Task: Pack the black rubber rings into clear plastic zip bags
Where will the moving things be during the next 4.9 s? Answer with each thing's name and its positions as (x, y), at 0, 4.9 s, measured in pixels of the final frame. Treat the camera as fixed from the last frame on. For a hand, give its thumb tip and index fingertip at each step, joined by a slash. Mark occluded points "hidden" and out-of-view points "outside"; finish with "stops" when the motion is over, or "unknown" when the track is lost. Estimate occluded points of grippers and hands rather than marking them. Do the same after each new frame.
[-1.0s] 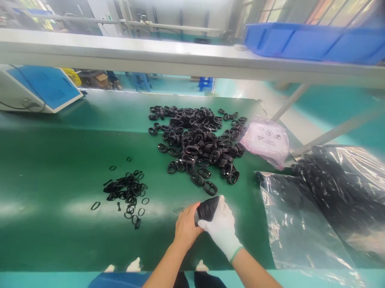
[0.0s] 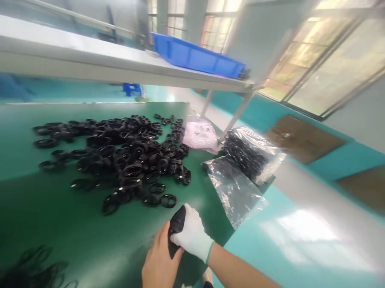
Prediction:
stack of black rubber rings: (177, 229) (219, 167)
clear plastic zip bag: (233, 190) (233, 182)
left hand: (173, 247)/(166, 225) (216, 180)/(214, 174)
right hand: (177, 239)/(188, 206) (227, 183)/(223, 180)

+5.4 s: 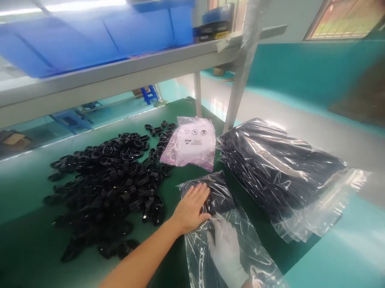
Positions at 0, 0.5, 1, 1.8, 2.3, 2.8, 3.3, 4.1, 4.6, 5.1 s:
clear plastic zip bag: (221, 232) (224, 243) (220, 249) stops
stack of black rubber rings: (128, 249) (128, 249) (122, 277) outside outside outside (136, 282) (136, 280) outside outside
left hand: (205, 214)/(203, 190) (187, 240)/(187, 230) outside outside outside/(111, 286) outside outside/(116, 277) (107, 258)/(119, 248) outside outside
right hand: (212, 232)/(212, 222) (235, 271)/(233, 249) outside outside outside outside outside/(134, 278) outside/(134, 278) outside/(132, 279) unknown

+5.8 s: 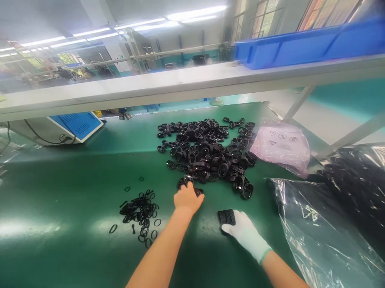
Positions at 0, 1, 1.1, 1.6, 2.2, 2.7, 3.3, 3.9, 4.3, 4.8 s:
clear plastic zip bag: (316, 232) (316, 232) (316, 232) (316, 232) (316, 232) (316, 232) (316, 232) (316, 232) (326, 226) (345, 226)
stack of black rubber rings: (227, 219) (226, 220) (224, 219) (223, 219) (222, 220) (221, 219) (220, 220) (221, 216) outside (323, 273)
left hand: (202, 193)/(191, 187) (221, 239)/(217, 210) (221, 240)/(218, 210) (198, 208)/(202, 201) (212, 219)/(212, 218) (214, 241)/(213, 210) (214, 239)/(211, 213) (216, 225)/(214, 207) outside/(348, 274) (351, 266)/(347, 266)
right hand: (228, 226)/(230, 219) (228, 225)/(230, 217) (225, 224)/(229, 217) (220, 224)/(231, 217) (220, 223)/(229, 217) (217, 223)/(232, 212) (214, 226)/(234, 206) (221, 226)/(240, 207) outside outside/(339, 254)

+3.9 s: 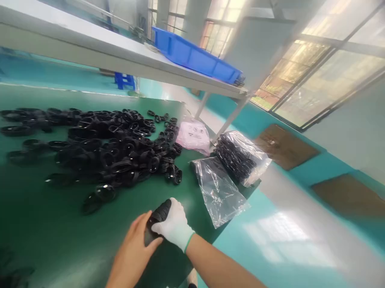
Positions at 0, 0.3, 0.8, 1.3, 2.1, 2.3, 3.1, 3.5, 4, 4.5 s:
clear plastic zip bag: (218, 189) (225, 184) (236, 178) (234, 175) (227, 178) (227, 176) (224, 183) stops
stack of black rubber rings: (158, 220) (241, 241) (215, 217) (216, 206) (216, 188) (216, 186) stops
left hand: (153, 233)/(148, 215) (229, 220)/(231, 205) (232, 200)/(230, 201) (234, 201)/(235, 201) (236, 203)/(237, 208) (236, 198)/(235, 198) (213, 192)/(210, 201) (214, 195)/(210, 201) (212, 192)/(209, 200) (224, 180)/(228, 177)
right hand: (158, 230)/(174, 200) (250, 244)/(243, 224) (236, 222)/(227, 197) (228, 207)/(234, 186) (222, 183)/(232, 174) (223, 182)/(231, 172) (219, 192)/(214, 187) (219, 193)/(218, 182) (228, 194)/(224, 190) (234, 188)/(237, 177)

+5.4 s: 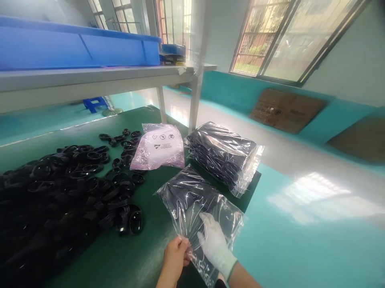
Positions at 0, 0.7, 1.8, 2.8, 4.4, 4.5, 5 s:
clear plastic zip bag: (200, 216) (199, 208) (201, 214) (205, 215) stops
left hand: (191, 236)/(189, 245) (212, 197)/(216, 184) unknown
right hand: (204, 233)/(200, 213) (219, 213)/(223, 194) (215, 217)/(212, 211) (213, 222)/(204, 206) outside outside outside

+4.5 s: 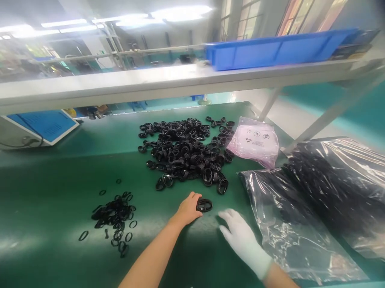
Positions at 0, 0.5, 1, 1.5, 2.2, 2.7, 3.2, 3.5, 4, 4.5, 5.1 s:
small stack of black rubber rings: (204, 206) (200, 203) (210, 212) (203, 208) (186, 224) (189, 221) (188, 217) (186, 221) (182, 223) (182, 226) (185, 229)
left hand: (200, 214)/(202, 199) (193, 202)/(198, 193) (204, 205)/(211, 201) (202, 206)/(202, 209) (182, 214)/(190, 210) (189, 210)/(192, 208) (190, 216)/(188, 218) (188, 218)/(185, 221) (185, 219)/(180, 224) (184, 221)/(180, 226) (186, 222)/(181, 230)
right hand: (227, 227)/(220, 216) (202, 208)/(201, 203) (212, 216)/(203, 206) (203, 215)/(201, 207) (187, 225)/(182, 220) (192, 215)/(187, 216) (189, 226)/(187, 212) (188, 228)/(185, 215) (183, 229)/(181, 218) (182, 232)/(180, 223) (183, 233)/(179, 228)

